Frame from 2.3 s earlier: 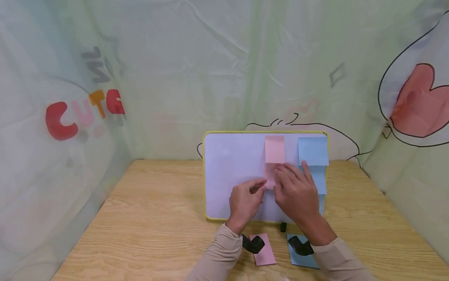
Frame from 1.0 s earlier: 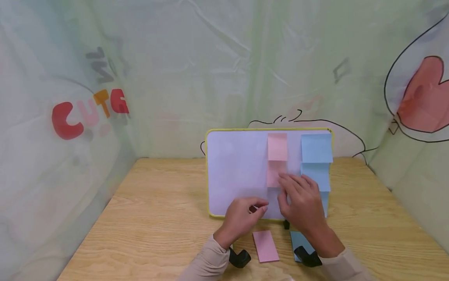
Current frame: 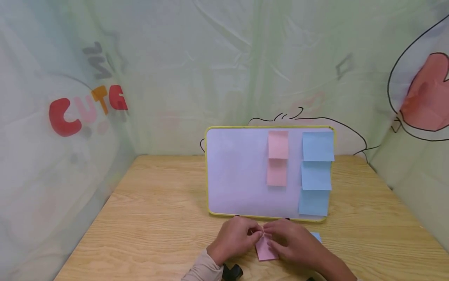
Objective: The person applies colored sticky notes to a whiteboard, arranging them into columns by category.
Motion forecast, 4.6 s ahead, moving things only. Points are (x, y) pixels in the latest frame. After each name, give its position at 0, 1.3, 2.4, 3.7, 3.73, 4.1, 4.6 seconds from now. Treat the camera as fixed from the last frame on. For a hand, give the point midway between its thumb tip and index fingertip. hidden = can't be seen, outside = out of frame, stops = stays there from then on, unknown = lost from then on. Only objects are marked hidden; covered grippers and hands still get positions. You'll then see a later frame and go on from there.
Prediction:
pink sticky note: (265, 249) (266, 242) (266, 236) (268, 230) (268, 230) (268, 229) (272, 225)
left hand: (272, 233) (270, 243) (268, 238) stops
right hand: (274, 236) (280, 243) (275, 236) (284, 229) (284, 229) (285, 229) (289, 224)

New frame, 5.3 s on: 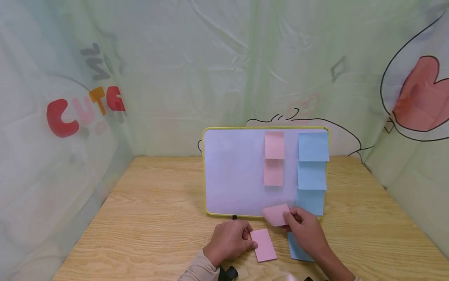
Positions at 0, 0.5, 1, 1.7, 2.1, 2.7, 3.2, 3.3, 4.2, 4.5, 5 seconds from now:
pink sticky note: (276, 215) (277, 213) (273, 206) (272, 199) stops
left hand: (264, 239) (265, 236) (272, 208) (279, 197) (280, 199) (280, 198) (280, 197) (280, 197) (278, 199) (272, 207) (275, 208)
right hand: (293, 213) (293, 211) (290, 206) (286, 210) (284, 210) (286, 210) (285, 210) (284, 210) (281, 206) (280, 201) (281, 199)

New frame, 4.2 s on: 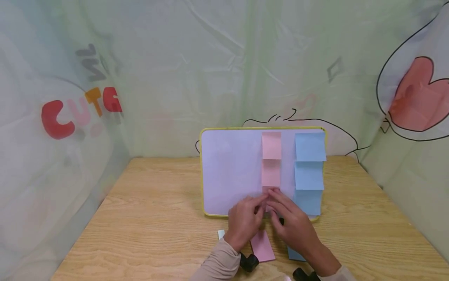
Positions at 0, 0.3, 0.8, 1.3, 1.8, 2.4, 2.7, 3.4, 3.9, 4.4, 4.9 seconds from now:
left hand: (276, 199) (270, 208) (273, 208) (274, 209) (273, 213) (275, 212) (274, 215) (276, 213) (276, 214) (262, 220) (244, 220)
right hand: (279, 206) (278, 202) (280, 199) (287, 200) (275, 201) (284, 201) (273, 202) (290, 200) stops

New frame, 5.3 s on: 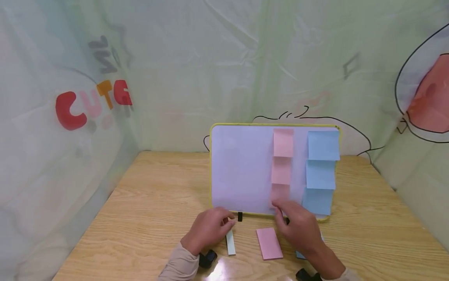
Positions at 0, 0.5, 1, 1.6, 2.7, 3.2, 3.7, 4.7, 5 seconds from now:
narrow pale green sticky note: (231, 243) (231, 243) (231, 243) (231, 243) (232, 236) (233, 233) (233, 229) stops
left hand: (245, 221) (239, 227) (235, 229) (235, 229) (237, 229) stops
right hand: (285, 206) (249, 227) (241, 243) (242, 247) (246, 241) (243, 233) (245, 224) (242, 225) (245, 223)

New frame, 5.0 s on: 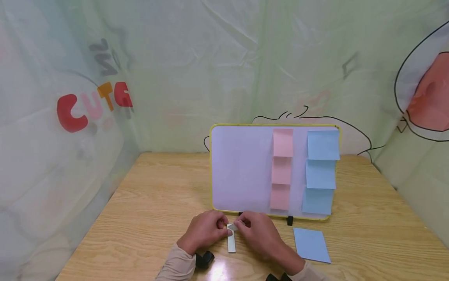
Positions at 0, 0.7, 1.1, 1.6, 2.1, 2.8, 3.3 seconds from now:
narrow pale green sticky note: (233, 227) (234, 227) (236, 224) (238, 221) (239, 210) (242, 180) (245, 153)
left hand: (239, 228) (239, 228) (239, 228) (239, 228) (240, 225) (244, 206) (249, 193)
right hand: (246, 223) (250, 222) (252, 220) (254, 216) (257, 208) (260, 186) (261, 162)

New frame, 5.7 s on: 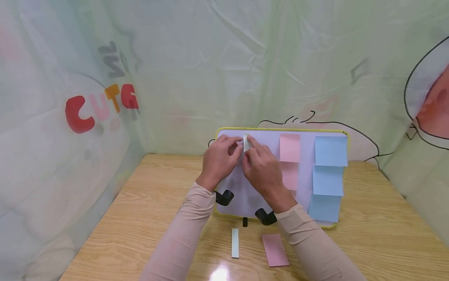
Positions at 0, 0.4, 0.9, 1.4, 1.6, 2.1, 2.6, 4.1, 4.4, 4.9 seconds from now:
left hand: (252, 143) (256, 145) (255, 149) (255, 155) (255, 156) (255, 157) (255, 157) (254, 152) stops
right hand: (257, 154) (258, 151) (260, 151) (256, 143) (256, 144) (253, 146) (259, 145) (255, 147) (257, 148) (263, 148)

